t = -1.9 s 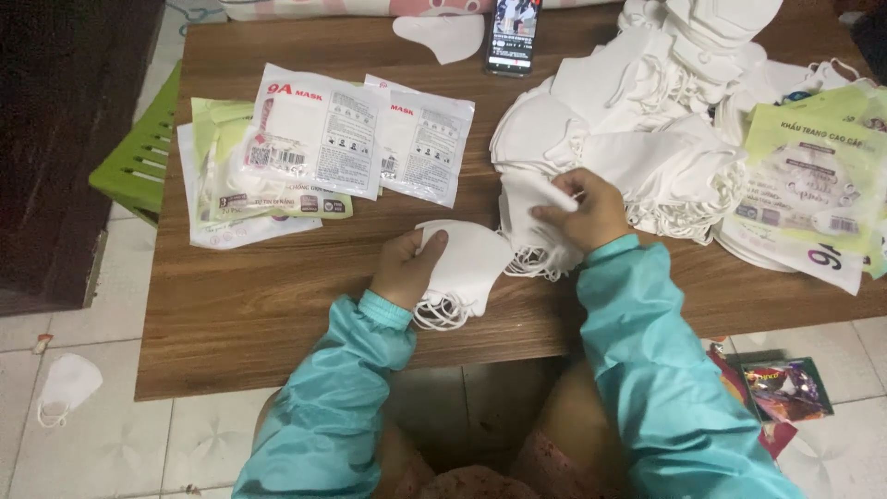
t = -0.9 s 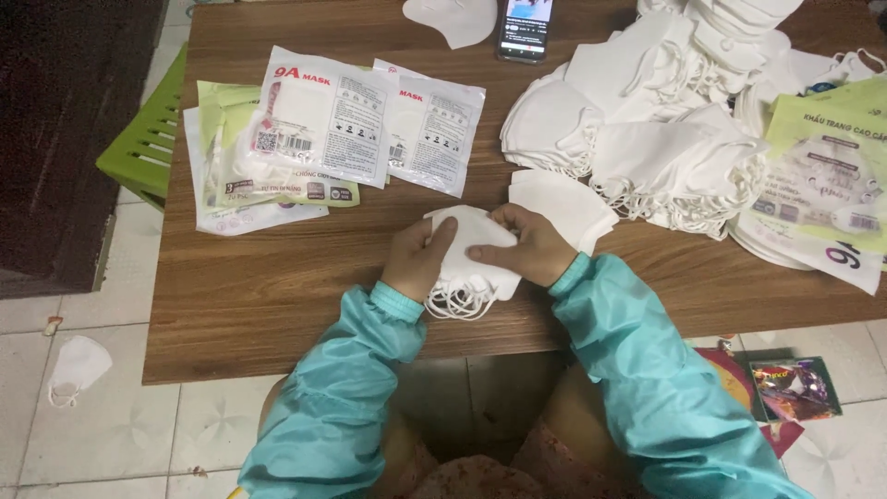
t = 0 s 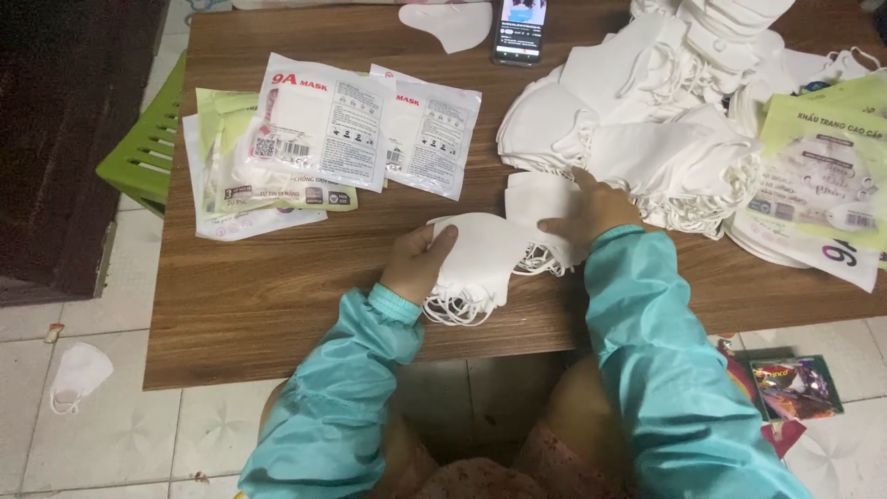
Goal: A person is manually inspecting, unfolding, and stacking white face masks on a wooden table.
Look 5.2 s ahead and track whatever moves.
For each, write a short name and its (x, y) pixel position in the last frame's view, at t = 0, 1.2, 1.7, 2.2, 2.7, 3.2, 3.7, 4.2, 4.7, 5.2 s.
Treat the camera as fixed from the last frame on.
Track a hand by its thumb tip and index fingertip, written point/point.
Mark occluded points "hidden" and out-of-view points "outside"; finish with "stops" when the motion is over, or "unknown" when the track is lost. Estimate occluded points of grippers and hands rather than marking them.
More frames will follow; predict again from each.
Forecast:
stack of white face masks: (474, 259) (456, 245) (459, 237) (461, 232) (467, 245) (465, 246) (442, 222) (389, 202) (392, 201) (418, 212)
white face mask: (543, 208) (567, 161) (567, 164) (479, 232) (470, 240) (469, 242) hidden hidden hidden hidden
white face mask: hidden (526, 240) (523, 261) (492, 307) (492, 307) (492, 307) (492, 307) (492, 279) (541, 223) (556, 227)
left hand: (452, 230)/(454, 232) (427, 215)/(431, 213) (424, 215)/(433, 213) (411, 208)/(427, 200) (431, 210)/(445, 209) (420, 214)/(436, 193) (414, 216)/(425, 195) (368, 198)/(364, 173) (369, 200)/(367, 177) (401, 204)/(401, 187)
right hand: (545, 222)/(577, 172) (620, 147)/(626, 144) (629, 147)/(634, 147) (516, 202)/(519, 195) (493, 218)/(494, 211) (491, 211)/(493, 207) (499, 210)/(503, 192) (456, 326)/(447, 261) (563, 225)/(550, 183) (579, 205)/(573, 182)

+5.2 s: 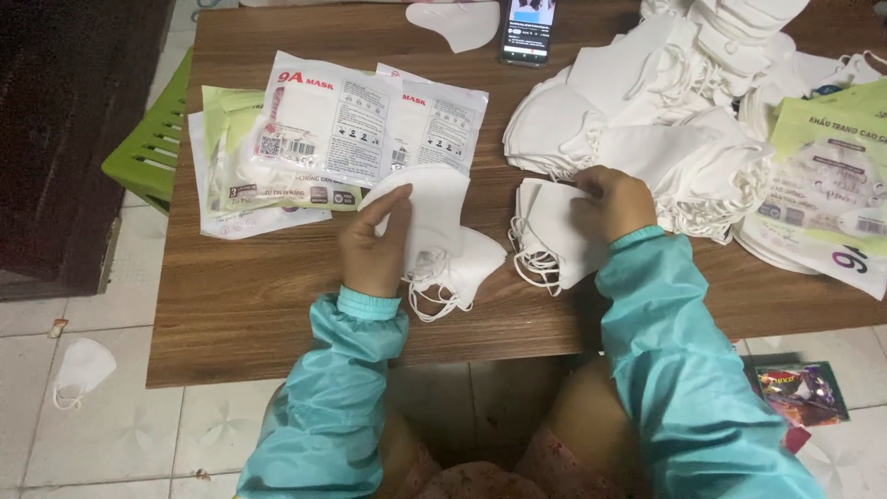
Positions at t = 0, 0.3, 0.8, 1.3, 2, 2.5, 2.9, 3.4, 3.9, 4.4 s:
stack of white face masks: (423, 212) (431, 221) (446, 240) (438, 231) (395, 202) (421, 216) (443, 232) (443, 233) (463, 252) (470, 254)
white face mask: (561, 229) (565, 218) (510, 258) (449, 231) hidden hidden hidden hidden hidden hidden
white face mask: (468, 266) (468, 266) (468, 266) (468, 266) (444, 271) (560, 215) (565, 222) (550, 213) (487, 256) (484, 261)
left hand: (406, 204)/(406, 187) (419, 209)/(422, 194) (457, 229)/(459, 221) (417, 209)/(414, 208) (357, 191)/(364, 184) (387, 199)/(394, 194) (413, 211)/(421, 208) (415, 211)/(426, 209) (434, 220)/(448, 224) (445, 222)/(459, 228)
right hand: (584, 206)/(578, 184) (584, 188)/(581, 177) (518, 224)/(516, 213) (491, 215)/(485, 209) (439, 284)/(458, 245) (574, 226)/(581, 177) (589, 214)/(593, 183) (577, 190)/(582, 176) (504, 229)/(505, 221) (491, 233)/(492, 225)

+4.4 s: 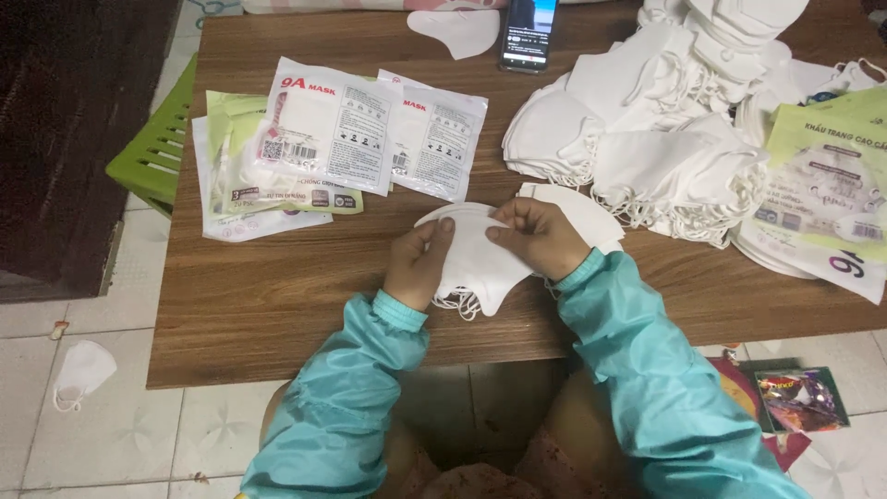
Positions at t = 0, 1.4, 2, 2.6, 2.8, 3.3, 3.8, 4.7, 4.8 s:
stack of white face masks: (471, 255) (474, 254) (454, 246) (476, 259) stops
white face mask: (582, 215) (582, 215) (538, 233) (492, 263) (489, 263) hidden hidden hidden hidden
white face mask: hidden hidden hidden (567, 216) (567, 216) (567, 216) (567, 216) (554, 217) (550, 206)
left hand: (446, 223)/(460, 230) (446, 226)/(455, 230) (433, 221)/(441, 223) (454, 225)/(468, 234) (460, 227)/(469, 236) (445, 226)/(457, 234) (445, 226)/(458, 232) (458, 231)/(460, 239) (463, 230)/(453, 234)
right hand: (492, 235)/(493, 227) (563, 225)/(586, 178) (564, 200)/(564, 189) (500, 235)/(499, 228) (497, 237)/(496, 229) (539, 213)/(536, 198) (550, 229)/(575, 184) (578, 186)/(584, 175) (585, 180)/(589, 170)

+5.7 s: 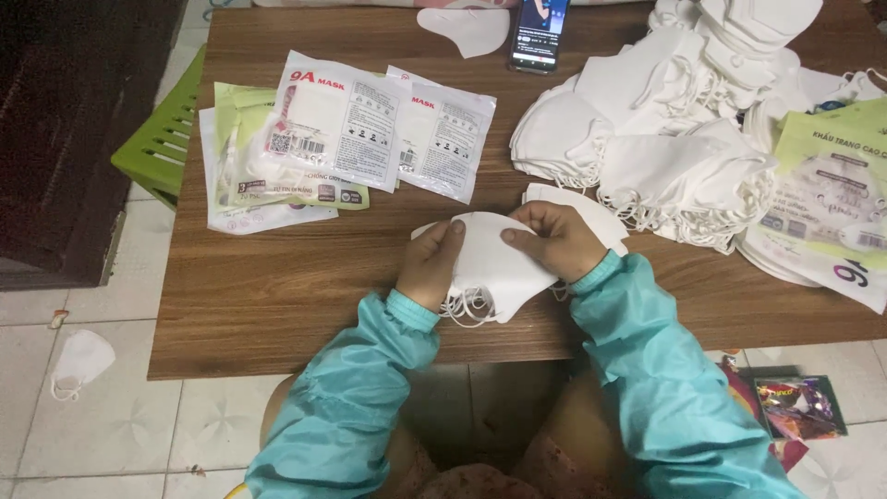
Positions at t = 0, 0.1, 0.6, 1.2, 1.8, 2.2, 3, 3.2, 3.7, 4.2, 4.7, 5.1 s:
stack of white face masks: (478, 263) (478, 263) (483, 268) (484, 269) (476, 250) (476, 248) (470, 250) (470, 250) (464, 248) (475, 260) stops
white face mask: (585, 213) (585, 213) (585, 213) (585, 213) (585, 213) (585, 213) (585, 213) (567, 221) (559, 227) (501, 259) hidden hidden
left hand: (456, 226)/(472, 228) (458, 227)/(473, 230) (462, 228)/(472, 230) (479, 238)/(476, 213) (456, 236)/(458, 214) (459, 240)/(461, 217) (455, 233)/(460, 220) (456, 232)/(461, 220) (454, 222)/(459, 217) (473, 233)/(469, 235) (456, 227)/(456, 229) (452, 227)/(453, 229)
right hand: (508, 238)/(507, 231) (506, 240)/(506, 232) (500, 246)/(498, 234) (498, 245)/(501, 231) (555, 232)/(573, 188) (549, 235)/(580, 183) (555, 234)/(585, 180) (560, 234)/(583, 185) (541, 243)/(546, 215) (489, 256)/(493, 234) (552, 217)/(552, 203) (556, 231)/(582, 186)

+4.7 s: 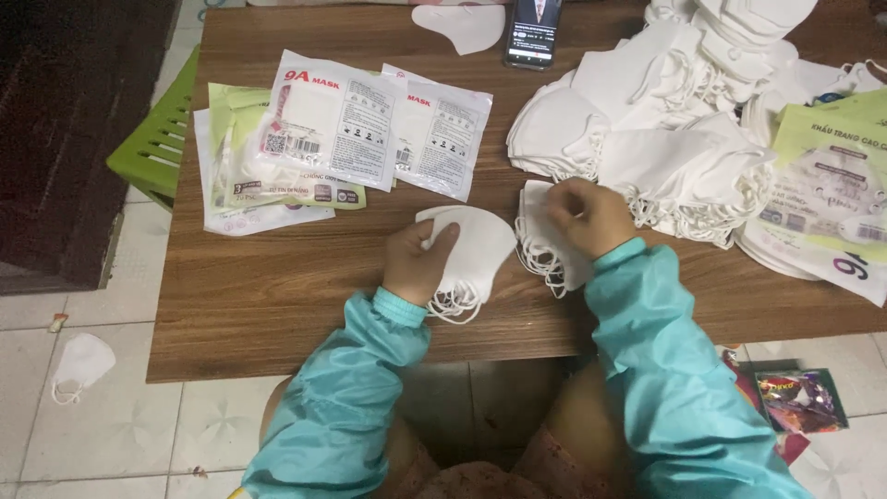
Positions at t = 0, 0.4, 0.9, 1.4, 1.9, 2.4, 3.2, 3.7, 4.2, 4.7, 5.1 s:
stack of white face masks: (467, 252) (471, 254) (470, 254) (469, 254) (461, 249) (469, 263) (450, 241) (390, 200) (377, 194) (421, 215) (455, 236)
white face mask: (552, 226) (552, 226) (552, 226) (556, 224) (558, 231) (507, 268) hidden hidden hidden hidden hidden
white face mask: hidden hidden hidden hidden hidden hidden hidden (468, 246) (464, 230) (562, 214) (556, 213)
left hand: (452, 224)/(452, 227) (448, 224)/(450, 226) (443, 220)/(451, 225) (443, 221)/(452, 227) (437, 219)/(444, 223) (465, 227)/(473, 237) (423, 210)/(421, 212) (334, 182)/(344, 175) (322, 183)/(329, 176) (373, 193)/(381, 189) (417, 209)/(423, 208)
right hand: (549, 214)/(549, 200) (553, 228)/(580, 182) (569, 223)/(581, 189) (569, 225)/(572, 207) (576, 190)/(575, 179) (508, 233)/(505, 223) (509, 214)/(509, 209) (440, 297)/(445, 256) (489, 250)/(478, 225) (581, 223)/(564, 203) (560, 213)/(589, 170)

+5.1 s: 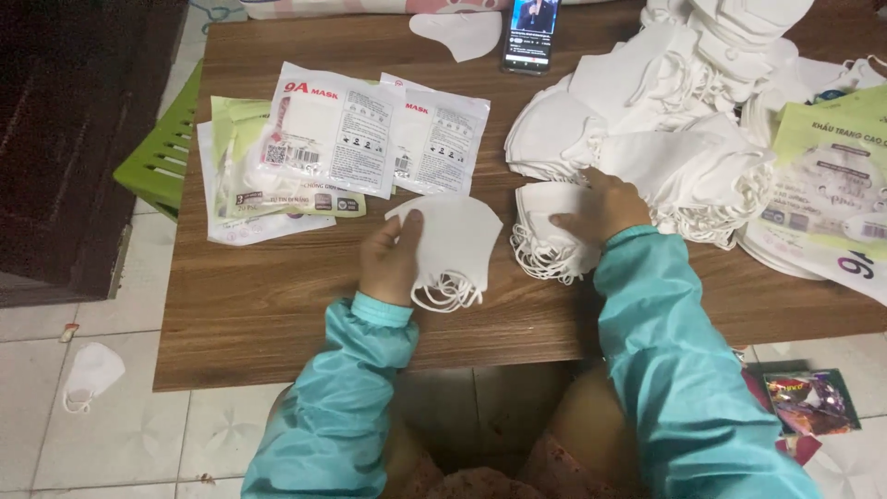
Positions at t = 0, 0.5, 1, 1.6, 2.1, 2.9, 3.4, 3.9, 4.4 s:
stack of white face masks: (450, 243) (456, 247) (456, 248) (454, 246) (453, 246) (474, 260) (471, 259) (475, 262) (476, 264)
white face mask: (554, 218) (554, 218) (554, 218) (558, 210) (541, 217) (484, 258) hidden hidden hidden
left hand: (412, 217)/(419, 215) (420, 221)/(426, 220) (420, 220)/(426, 219) (422, 220)/(428, 219) (423, 221)/(430, 219) (437, 225)/(450, 229) (447, 231)/(448, 233) (450, 234)/(453, 237) (453, 236)/(455, 237)
right hand: (556, 217)/(585, 173) (552, 220)/(578, 177) (551, 220)/(579, 188) (559, 209)/(571, 186) (547, 213)/(557, 198) (482, 258)/(493, 244) (545, 215)/(555, 191) (550, 226)/(578, 177) (552, 223)/(580, 174)

